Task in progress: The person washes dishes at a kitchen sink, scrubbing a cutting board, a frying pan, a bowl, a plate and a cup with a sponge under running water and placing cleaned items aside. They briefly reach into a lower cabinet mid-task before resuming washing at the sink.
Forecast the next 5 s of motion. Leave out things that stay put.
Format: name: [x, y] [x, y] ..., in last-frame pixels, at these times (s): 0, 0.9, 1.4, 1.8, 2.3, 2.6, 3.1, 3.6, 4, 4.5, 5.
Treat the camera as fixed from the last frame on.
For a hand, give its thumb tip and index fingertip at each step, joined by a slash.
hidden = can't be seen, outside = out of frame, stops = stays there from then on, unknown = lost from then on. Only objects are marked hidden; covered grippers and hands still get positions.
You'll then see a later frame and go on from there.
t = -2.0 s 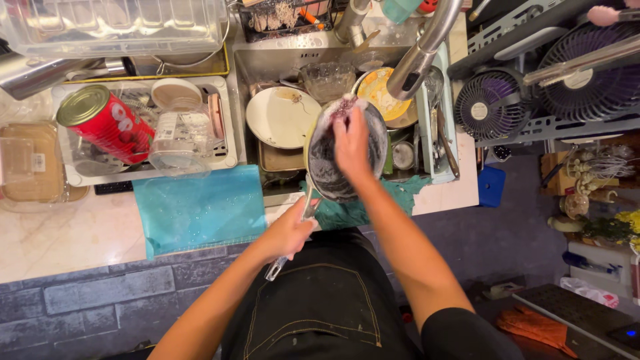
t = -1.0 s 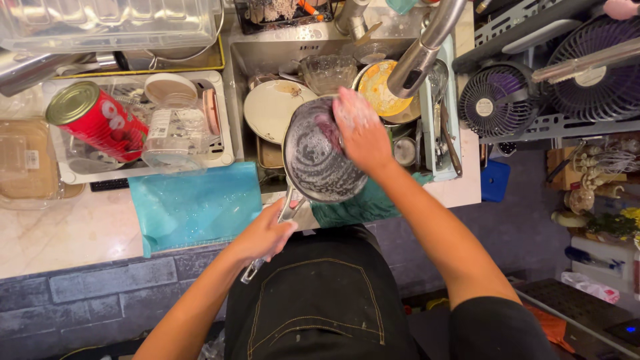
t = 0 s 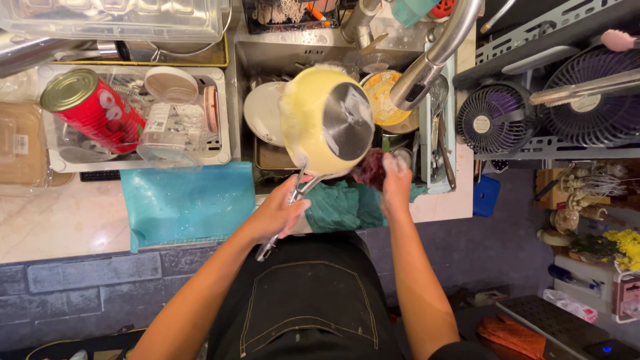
yellow saucepan with metal handle: [326, 122] [318, 138] [310, 139] [320, 144] [306, 150] [310, 125] [331, 110] [320, 102] [304, 130] [315, 131] [317, 127]
dark red scrubbing sponge: [372, 168] [341, 135] [352, 130] [341, 120] [326, 106] [338, 143] [319, 177] [343, 167] [357, 158] [294, 158] [304, 169]
left hand: [307, 204]/[312, 183] [287, 218]/[287, 196] [283, 222]/[277, 214] [281, 215]/[276, 207] [282, 217]/[277, 204] [290, 203]/[285, 191] [311, 204]/[308, 177] [299, 198]/[285, 161] [292, 216]/[284, 212] [282, 216]/[279, 211] [289, 215]/[282, 203]
right hand: [388, 154]/[383, 148] [340, 134]/[346, 102] [349, 86]/[333, 81] [353, 104]/[338, 88] [327, 115]/[314, 102] [349, 126]/[337, 117] [336, 157]/[316, 156] [353, 148]/[347, 138] [348, 152]/[348, 142] [292, 171]/[291, 155] [301, 178]/[295, 170]

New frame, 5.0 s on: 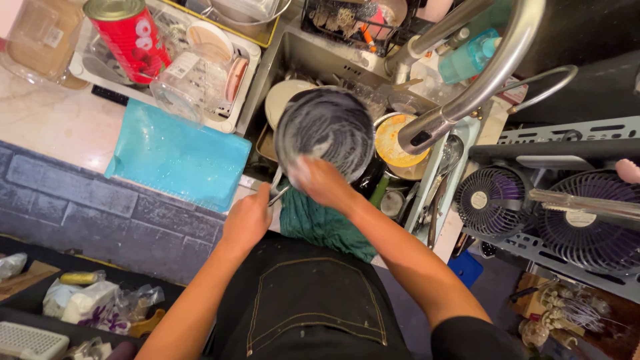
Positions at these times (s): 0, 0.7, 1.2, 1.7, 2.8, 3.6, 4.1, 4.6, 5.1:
yellow saucepan with metal handle: [325, 136] [352, 178] [337, 123] [366, 125] [326, 143] [299, 112] stops
dark red scrubbing sponge: [299, 170] [313, 113] [325, 190] [362, 188] [336, 189] [423, 80] [409, 99] [408, 92] [403, 87]
white plate with flower print: [283, 100] [283, 100] [283, 100] [298, 112] [247, 108] [357, 160] [390, 155] [411, 142] [400, 134]
left hand: [267, 206]/[265, 192] [284, 241]/[288, 225] [314, 206]/[306, 173] [284, 131]/[275, 128] [207, 142]/[203, 87] [301, 171]/[293, 138] [332, 166]/[327, 133] [345, 157]/[342, 120] [348, 156]/[340, 124]
right hand: [292, 176]/[290, 167] [355, 125]/[340, 118] [328, 181]/[317, 172] [361, 183]/[359, 185] [334, 186]/[336, 181] [411, 87]/[412, 83] [401, 100]/[400, 94] [397, 100]/[398, 86] [401, 96]/[403, 84]

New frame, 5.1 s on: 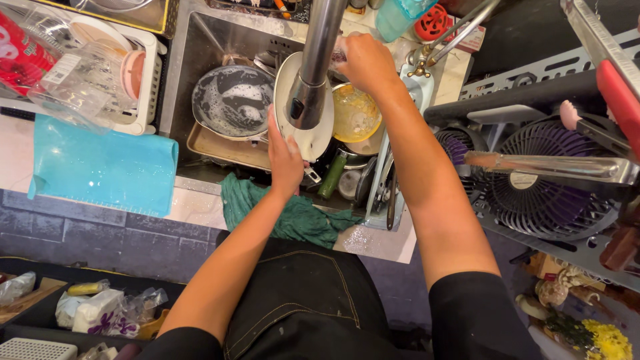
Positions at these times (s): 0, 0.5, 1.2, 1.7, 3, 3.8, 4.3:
dark red scrubbing sponge: [339, 54] [337, 54] [347, 38] [308, 140] [248, 119] [219, 158] [188, 166]
white plate with flower print: [303, 110] [285, 82] [306, 136] [295, 161] [200, 132] [196, 120] [226, 124]
left hand: [288, 140]/[269, 107] [279, 122]/[257, 92] [280, 160]/[261, 126] [266, 161]/[259, 137] [156, 135]/[162, 109] [154, 123]/[157, 94] [177, 131]/[180, 103]
right hand: [338, 64]/[339, 49] [339, 67]/[336, 54] [339, 48]/[339, 33] [309, 131]/[308, 126] [234, 130]/[260, 95] [213, 172]/[232, 143] [192, 179]/[187, 158]

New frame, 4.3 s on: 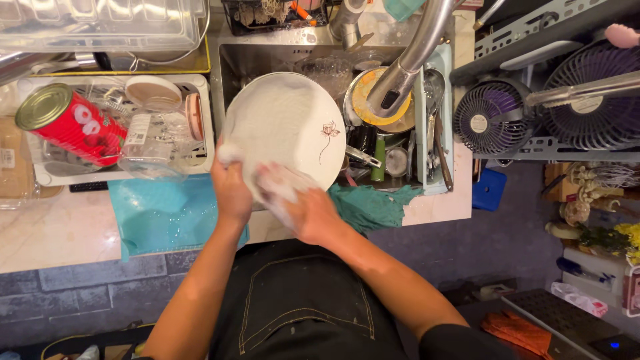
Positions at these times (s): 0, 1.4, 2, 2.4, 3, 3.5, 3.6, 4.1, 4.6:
dark red scrubbing sponge: [272, 184] [396, 139] hidden hidden [423, 149] [311, 163] [317, 139] [297, 162] [310, 167]
white plate with flower print: [284, 138] [270, 121] [271, 116] [272, 114] [271, 109] stops
yellow patterned bowl: [380, 97] [380, 97] [374, 92] [370, 95] [391, 140] [319, 149] [320, 151] [311, 144] [306, 160]
left hand: [239, 158]/[232, 133] [261, 139]/[243, 125] [268, 141]/[234, 126] [271, 139]/[258, 128] [372, 165]/[378, 124] [292, 147]/[291, 127] [293, 148]/[292, 126] [281, 140]/[283, 119] [277, 151]/[280, 131]
right hand: [277, 196]/[271, 177] [404, 117]/[395, 123] [401, 92]/[403, 95] [385, 88]/[392, 91] [415, 131]/[414, 120] [313, 169]/[312, 156] [318, 150]/[320, 140] [310, 167]/[307, 148] [309, 174]/[318, 174]

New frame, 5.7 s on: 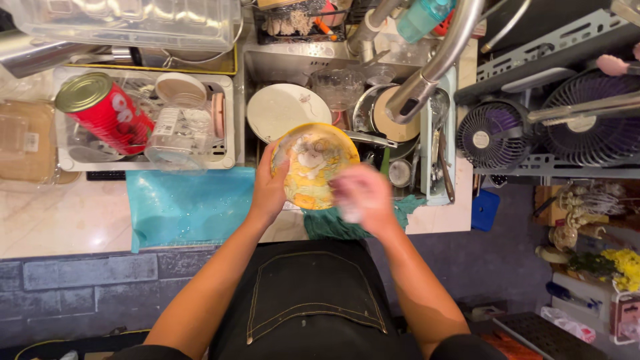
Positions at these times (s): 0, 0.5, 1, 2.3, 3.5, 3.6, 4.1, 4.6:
dark red scrubbing sponge: [342, 192] [341, 172] [374, 176] [396, 209] [372, 158] [376, 150] [378, 183] [392, 173]
yellow patterned bowl: [315, 166] [322, 168] [332, 165] [347, 200] [339, 176] [343, 180] [299, 112] [289, 104]
left hand: [287, 160]/[283, 139] [322, 174]/[318, 142] [338, 173]/[348, 165] [355, 193]/[358, 150] [340, 164]/[334, 135] [343, 172]/[341, 141] [272, 110]/[269, 84] [269, 117]/[257, 95]
right hand: [343, 178]/[336, 175] [333, 174]/[329, 160] [372, 198]/[374, 157] [388, 200]/[378, 173] [391, 137]/[354, 136] [386, 132]/[355, 125] [385, 165]/[374, 162] [385, 173]/[386, 167]

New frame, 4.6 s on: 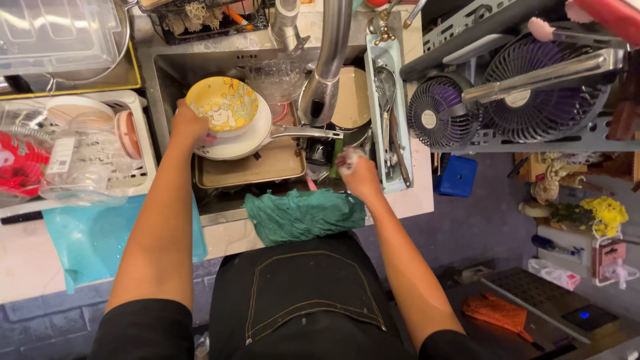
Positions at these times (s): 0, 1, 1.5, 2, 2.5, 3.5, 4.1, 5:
dark red scrubbing sponge: [347, 161] [368, 166] [343, 125] [306, 63] [353, 107] [326, 61] [322, 164] [294, 188]
black mug: [319, 153] [325, 163] [301, 164] [268, 127] [292, 138] [298, 149] [308, 174] [254, 194]
left hand: [206, 121]/[189, 98] [307, 142]/[304, 150] [278, 158]/[282, 180] [237, 151]/[245, 156] [258, 151]/[267, 167] [309, 183]/[302, 181] [307, 191]/[302, 192] [275, 206]/[250, 204]
right hand: [340, 163]/[341, 155] [364, 163]/[362, 149] [350, 107]/[338, 101] [307, 74]/[303, 51] [366, 95]/[351, 95] [316, 27]/[299, 40] [345, 179]/[318, 156] [288, 214]/[294, 199]

